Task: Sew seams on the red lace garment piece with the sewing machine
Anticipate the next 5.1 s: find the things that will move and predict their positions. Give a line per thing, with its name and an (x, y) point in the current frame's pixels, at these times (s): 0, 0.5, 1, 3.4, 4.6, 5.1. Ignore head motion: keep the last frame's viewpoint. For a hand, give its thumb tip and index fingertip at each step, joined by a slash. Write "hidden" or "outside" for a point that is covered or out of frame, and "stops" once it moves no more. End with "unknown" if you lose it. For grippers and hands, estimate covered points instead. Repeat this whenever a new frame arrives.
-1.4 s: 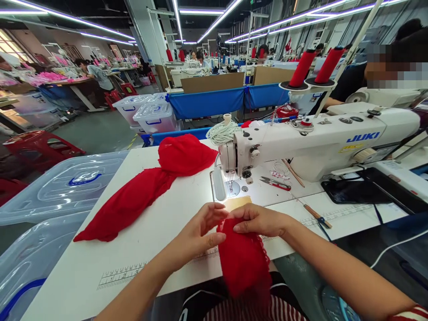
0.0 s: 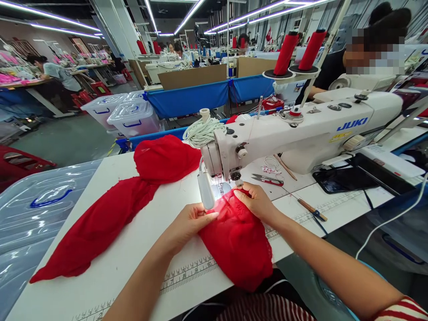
red lace garment piece: (238, 239) (227, 242) (225, 245) (222, 247) (221, 247) (217, 249)
red-handled thread snips: (268, 180) (261, 178) (262, 191) (229, 220) hidden (228, 214)
left hand: (221, 216)/(206, 223) (210, 211)/(201, 217) (216, 212)/(198, 220) (221, 216)/(207, 222) (222, 217)/(215, 224) (219, 209)/(207, 221)
right hand: (235, 191)/(235, 198) (264, 180)/(263, 177) (263, 194)/(261, 195) (227, 222)/(233, 231) (231, 210)/(237, 225) (232, 209)/(236, 228)

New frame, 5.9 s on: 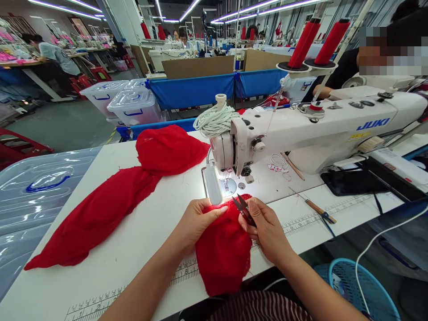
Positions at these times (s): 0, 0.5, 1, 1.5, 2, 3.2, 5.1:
red lace garment piece: (224, 247) (224, 246) (230, 263) (229, 261) (230, 252) (228, 251) (225, 250)
red-handled thread snips: (244, 210) (267, 203) (257, 214) (241, 216) (254, 202) (242, 216) (235, 214)
left hand: (230, 206)/(224, 218) (231, 210)/(225, 224) (232, 220)/(233, 227) (232, 222)/(225, 221) (226, 212)/(212, 217) (219, 214)/(220, 219) unknown
right hand: (246, 199)/(250, 218) (248, 205)/(249, 202) (245, 212)/(248, 227) (229, 217)/(235, 220) (239, 204)/(244, 208) (233, 211)/(233, 214) (232, 214)/(232, 211)

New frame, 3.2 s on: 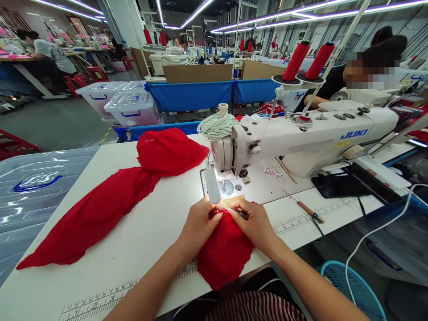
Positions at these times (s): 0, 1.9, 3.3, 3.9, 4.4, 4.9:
red lace garment piece: (225, 249) (222, 247) (228, 246) (241, 239) (220, 254) (197, 269)
red-handled thread snips: (240, 212) (235, 210) (258, 208) (312, 182) (348, 188) (274, 191)
right hand: (231, 210)/(230, 213) (230, 213)/(230, 210) (247, 205)/(245, 207) (300, 179)/(301, 183) (340, 173)/(333, 180) (277, 196)/(275, 189)

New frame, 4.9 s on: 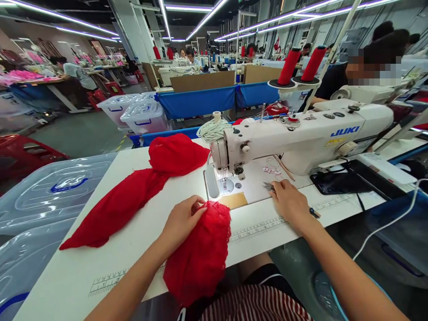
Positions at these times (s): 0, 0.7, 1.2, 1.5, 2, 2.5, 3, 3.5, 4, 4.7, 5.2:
red lace garment piece: (199, 253) (213, 253) (218, 250) (219, 251) (225, 249) (226, 245) (232, 238) (241, 228) stops
left hand: (206, 206)/(205, 206) (211, 213)/(202, 219) (212, 211)/(205, 216) (214, 209)/(215, 213) (218, 217)/(212, 218) (221, 211)/(217, 218) (224, 205)/(218, 208) (221, 192)/(221, 196) (221, 189)/(220, 191) (226, 207)/(226, 194) (226, 207)/(226, 193)
right hand: (274, 192)/(273, 186) (225, 213)/(231, 215) (227, 215)/(235, 216) (229, 207)/(226, 211) (227, 208)/(231, 211) (229, 213)/(235, 220) (230, 206)/(230, 208) (233, 196)/(231, 192) stops

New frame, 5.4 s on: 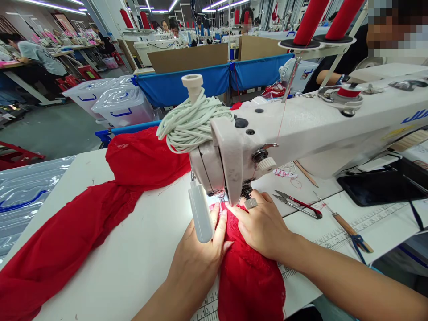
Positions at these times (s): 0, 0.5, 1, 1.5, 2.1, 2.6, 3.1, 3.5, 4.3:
red lace garment piece: (249, 271) (249, 270) (247, 273) (244, 276) (243, 276) (242, 276) (242, 274) (244, 273) (245, 270)
left hand: (227, 238)/(224, 213) (226, 235)/(224, 210) (223, 234)/(224, 212) (221, 235)/(225, 213) (220, 236)/(226, 218) (220, 232)/(225, 215) unknown

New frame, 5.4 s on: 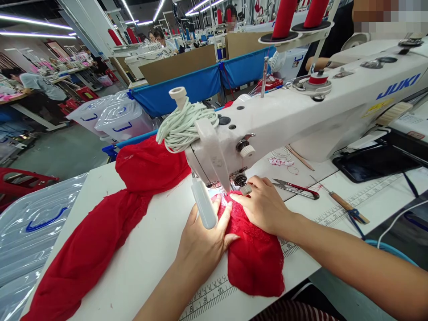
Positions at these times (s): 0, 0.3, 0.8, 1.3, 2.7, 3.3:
red lace garment piece: (253, 248) (253, 246) (251, 244) (255, 240) stops
right hand: (246, 200)/(237, 202) (243, 198)/(234, 199) (245, 199)/(232, 200) (247, 197)/(235, 199) (239, 192)/(234, 194) (245, 197)/(243, 205)

